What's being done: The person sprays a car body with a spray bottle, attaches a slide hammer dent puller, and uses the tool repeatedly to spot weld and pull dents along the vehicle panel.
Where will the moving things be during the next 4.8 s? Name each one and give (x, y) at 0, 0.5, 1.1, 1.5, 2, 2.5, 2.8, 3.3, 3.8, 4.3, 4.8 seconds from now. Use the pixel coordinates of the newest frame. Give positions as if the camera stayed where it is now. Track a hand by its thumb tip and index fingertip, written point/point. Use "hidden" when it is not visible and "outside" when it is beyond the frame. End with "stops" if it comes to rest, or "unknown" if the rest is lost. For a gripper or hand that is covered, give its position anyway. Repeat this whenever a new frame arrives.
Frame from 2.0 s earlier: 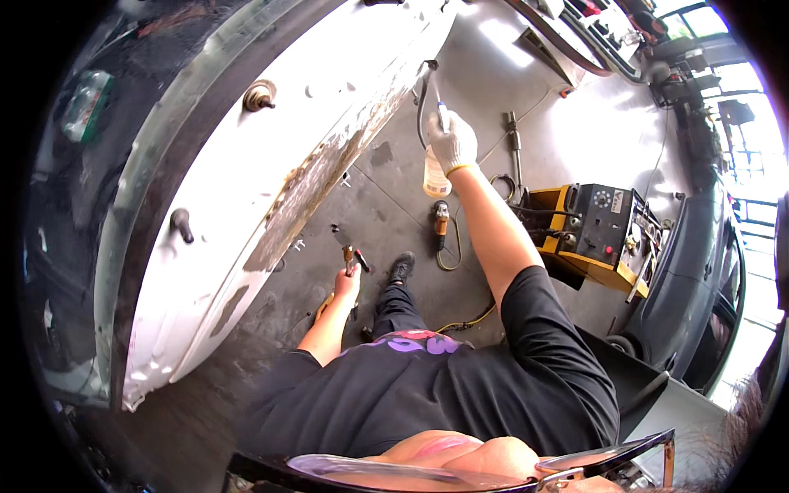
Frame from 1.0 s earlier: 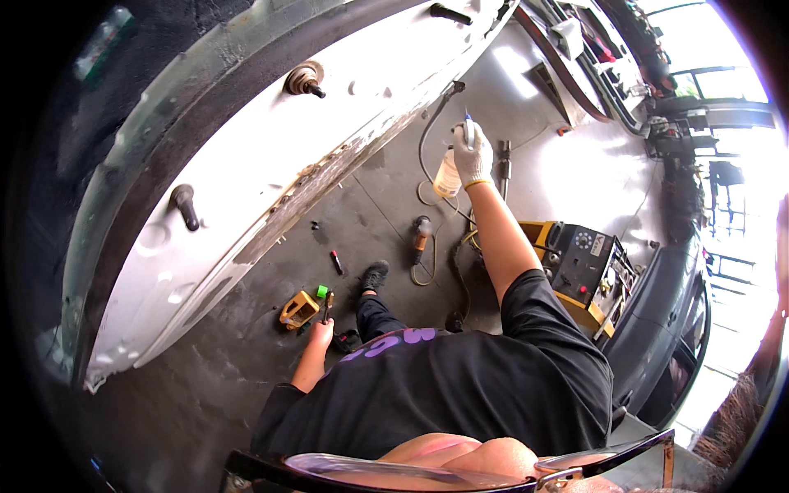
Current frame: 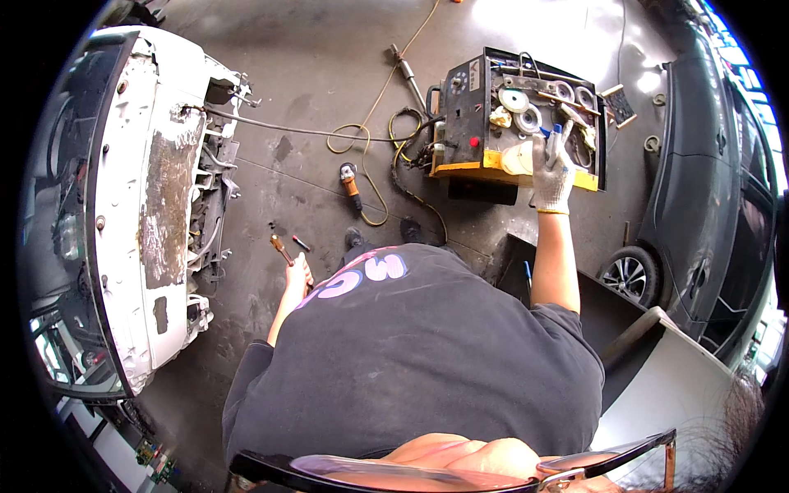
slide hammer dent puller with brass tip: (291, 260) (300, 276) (281, 363) (370, 379) (382, 374) (284, 440) outside outside outside outside outside
black spot welding gun: (339, 306) (339, 306) (339, 306) (334, 307) (343, 311) (301, 373) (295, 407) (316, 405) (327, 397) (337, 383) (331, 390)
left hand: (300, 249)/(298, 266) (300, 256)/(300, 269) (269, 364)/(284, 371) (359, 385)/(363, 387) (374, 375)/(379, 379) (272, 447)/(281, 443) outside outside outside outside outside
right hand: (534, 137)/(542, 139) (538, 180)/(545, 167) (376, 272)/(383, 266) (350, 303)/(341, 297) (354, 309)/(348, 301) (303, 383)/(300, 378) (296, 401)/(282, 408) (319, 395)/(302, 403) (326, 384)/(316, 398) (338, 372)/(323, 383) (329, 378)/(313, 388)

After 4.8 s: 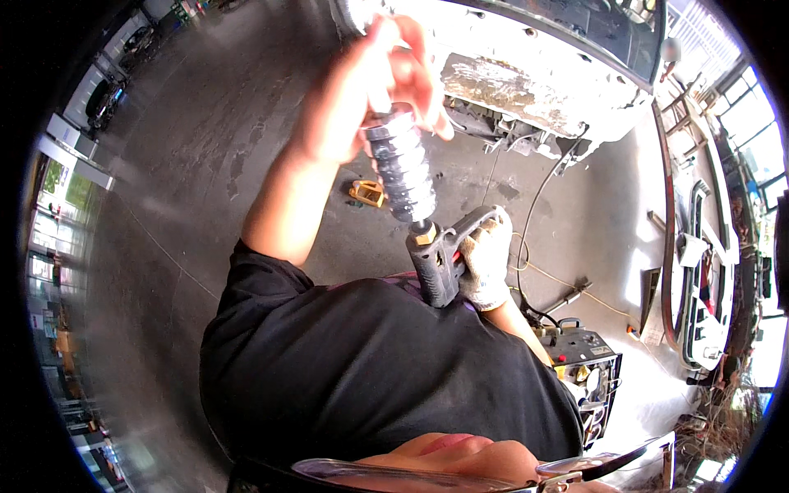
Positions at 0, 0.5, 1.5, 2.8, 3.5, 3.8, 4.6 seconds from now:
slide hammer dent puller with brass tip: (392, 123) (361, 109) (442, 106) (567, 234) (456, 206) (461, 188) (512, 177)
black spot welding gun: (439, 256) (429, 252) (427, 241) (481, 271) (407, 218) (413, 193) (493, 182)
left hand: (370, 19)/(426, 67) (381, 114)/(400, 112) (469, 144)/(467, 132) (480, 259)/(477, 279) (405, 245)/(403, 257) (408, 231)/(409, 243) (457, 222)/(460, 234)
right hand: (454, 257)/(452, 239) (440, 243)/(442, 228) (423, 242)/(424, 216) (586, 218)/(563, 223) (448, 171)/(441, 174) (450, 156)/(441, 161) (508, 157)/(502, 163)

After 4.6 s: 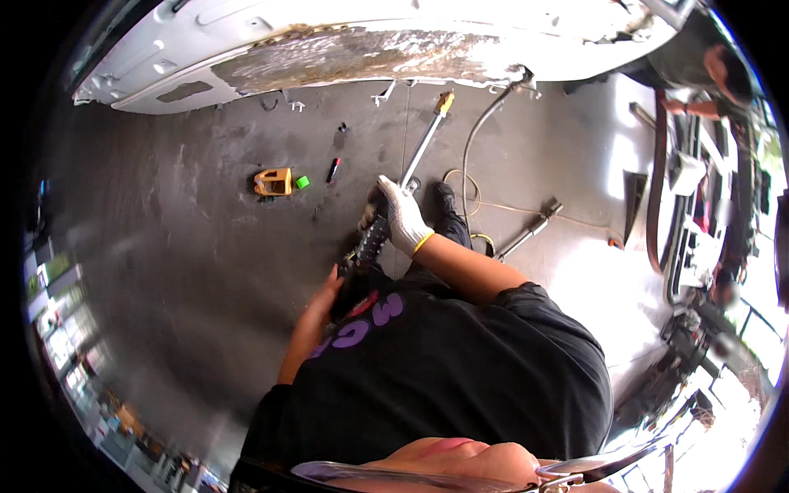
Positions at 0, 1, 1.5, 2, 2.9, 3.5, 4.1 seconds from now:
slide hammer dent puller with brass tip: (402, 191) (441, 189) (441, 184) (439, 173) (436, 191) (435, 177) (435, 206)
black spot welding gun: (346, 293) (441, 282) (446, 275) (442, 270) (445, 276) (438, 269) (436, 283)
left hand: (345, 281)/(355, 287) (431, 281)/(442, 290) (433, 274)/(434, 276) (432, 275)/(423, 269) (437, 291)/(430, 282) (428, 270)/(424, 262) (422, 288)/(408, 278)
right hand: (381, 180)/(372, 198) (432, 175)/(436, 188) (433, 168)/(435, 182) (434, 152)/(430, 165) (424, 174)/(427, 192) (425, 156)/(427, 169) (422, 192)/(424, 209)

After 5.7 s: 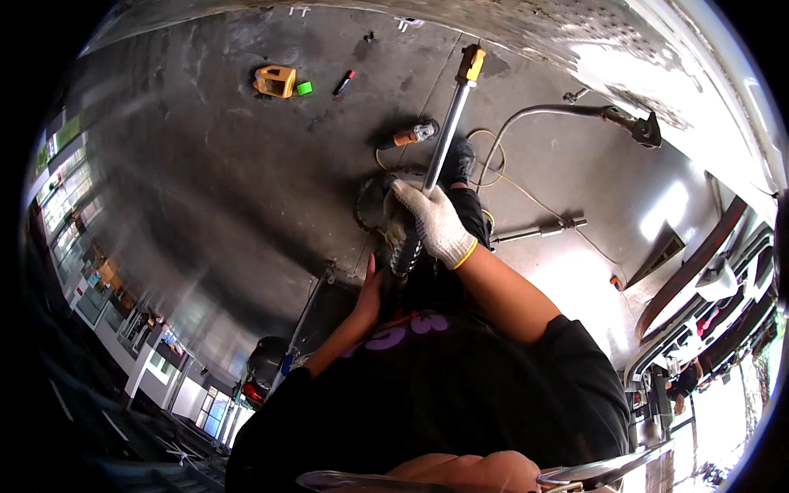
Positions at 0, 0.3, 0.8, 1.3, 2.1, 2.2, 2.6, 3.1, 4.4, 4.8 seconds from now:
slide hammer dent puller with brass tip: (429, 187) (433, 185) (437, 159) (422, 219) (437, 188) (435, 187) (438, 172) (418, 229) (417, 250) (442, 193)
black spot welding gun: (391, 298) (394, 293) (389, 275) (371, 291) (388, 289) (387, 291) (382, 293) (374, 307) (367, 320) (385, 301)
left hand: (382, 267)/(375, 251) (387, 264)/(378, 246) (378, 255)/(375, 241) (370, 287)/(359, 269) (382, 264)/(372, 244) (381, 264)/(374, 246) (382, 257)/(393, 266) (378, 281)/(387, 282) (373, 289)/(372, 271) (384, 282)/(381, 260)
right hand: (396, 186)/(388, 203) (402, 182)/(393, 197) (416, 142)/(409, 160) (391, 222)/(381, 235) (408, 178)/(398, 200) (404, 180)/(394, 199) (409, 169)/(406, 179) (385, 235)/(379, 246) (379, 255)/(372, 261) (408, 189)/(400, 215)

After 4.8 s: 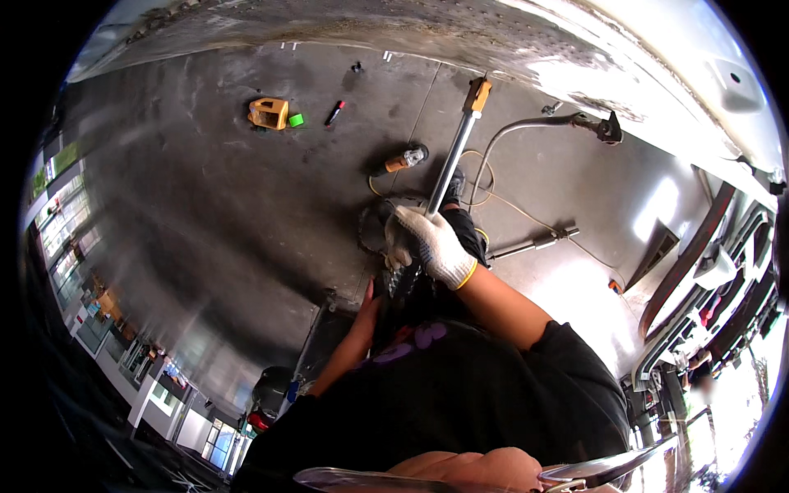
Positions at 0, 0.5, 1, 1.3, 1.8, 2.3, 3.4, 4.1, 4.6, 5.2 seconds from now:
slide hammer dent puller with brass tip: (432, 212) (435, 196) (427, 207) (405, 240) (426, 205) (422, 204) (429, 196) (428, 184) (409, 225) (427, 195)
black spot welding gun: (385, 319) (383, 320) (373, 305) (375, 329) (385, 321) (378, 318) (389, 314) (375, 310) (371, 322) (379, 313)
left hand: (383, 302)/(379, 282) (384, 288)/(391, 281) (378, 280)/(392, 282) (369, 299)/(380, 293) (374, 289)/(383, 283) (378, 281)/(380, 273) (386, 290)/(387, 278) (376, 278)/(375, 264) (363, 305)/(362, 289) (374, 287)/(373, 270)
right hand: (398, 210)/(393, 235) (407, 193)/(397, 218) (399, 216)/(389, 230) (375, 244)/(373, 265) (397, 202)/(388, 234) (392, 224)/(383, 218) (402, 201)/(395, 232) (439, 111)/(427, 140) (381, 233)/(376, 256) (400, 197)/(391, 224)

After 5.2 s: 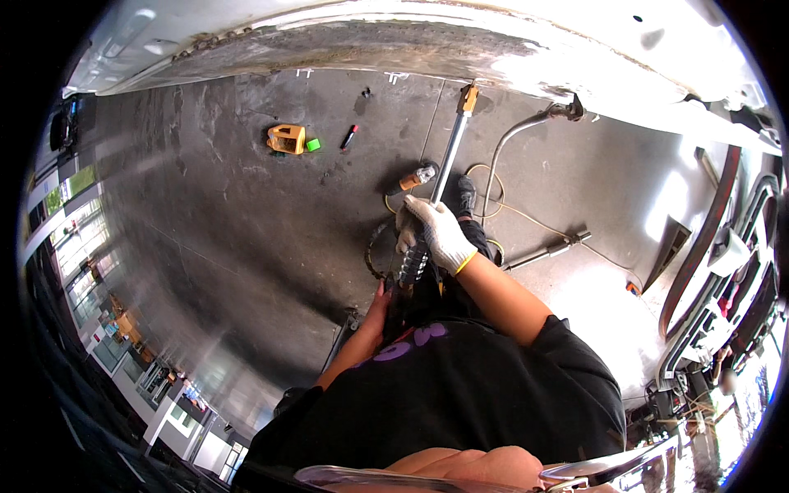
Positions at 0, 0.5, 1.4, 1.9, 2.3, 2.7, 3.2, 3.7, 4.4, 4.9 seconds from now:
slide hammer dent puller with brass tip: (435, 200) (434, 200) (410, 254) (433, 217) (432, 212) (435, 211) (439, 192) (426, 222) (435, 206) (435, 224)
black spot welding gun: (396, 312) (396, 313) (378, 329) (400, 320) (404, 316) (406, 314) (400, 302) (392, 315) (398, 306) (393, 303)
left hand: (392, 292)/(390, 277) (394, 293)/(391, 279) (372, 305)/(368, 293) (396, 296)/(412, 312) (407, 302)/(415, 319) (404, 295)/(416, 316) (399, 282)/(411, 286) (396, 293)/(390, 278) (397, 294)/(388, 277) (386, 296)/(382, 281)
right hand: (409, 198)/(403, 223) (408, 200)/(402, 221) (379, 259)/(376, 266) (411, 223)/(403, 237) (412, 218)/(407, 231) (414, 209)/(409, 226) (432, 139)/(430, 159) (398, 226)/(394, 240) (408, 203)/(403, 219) (405, 230)/(403, 231)

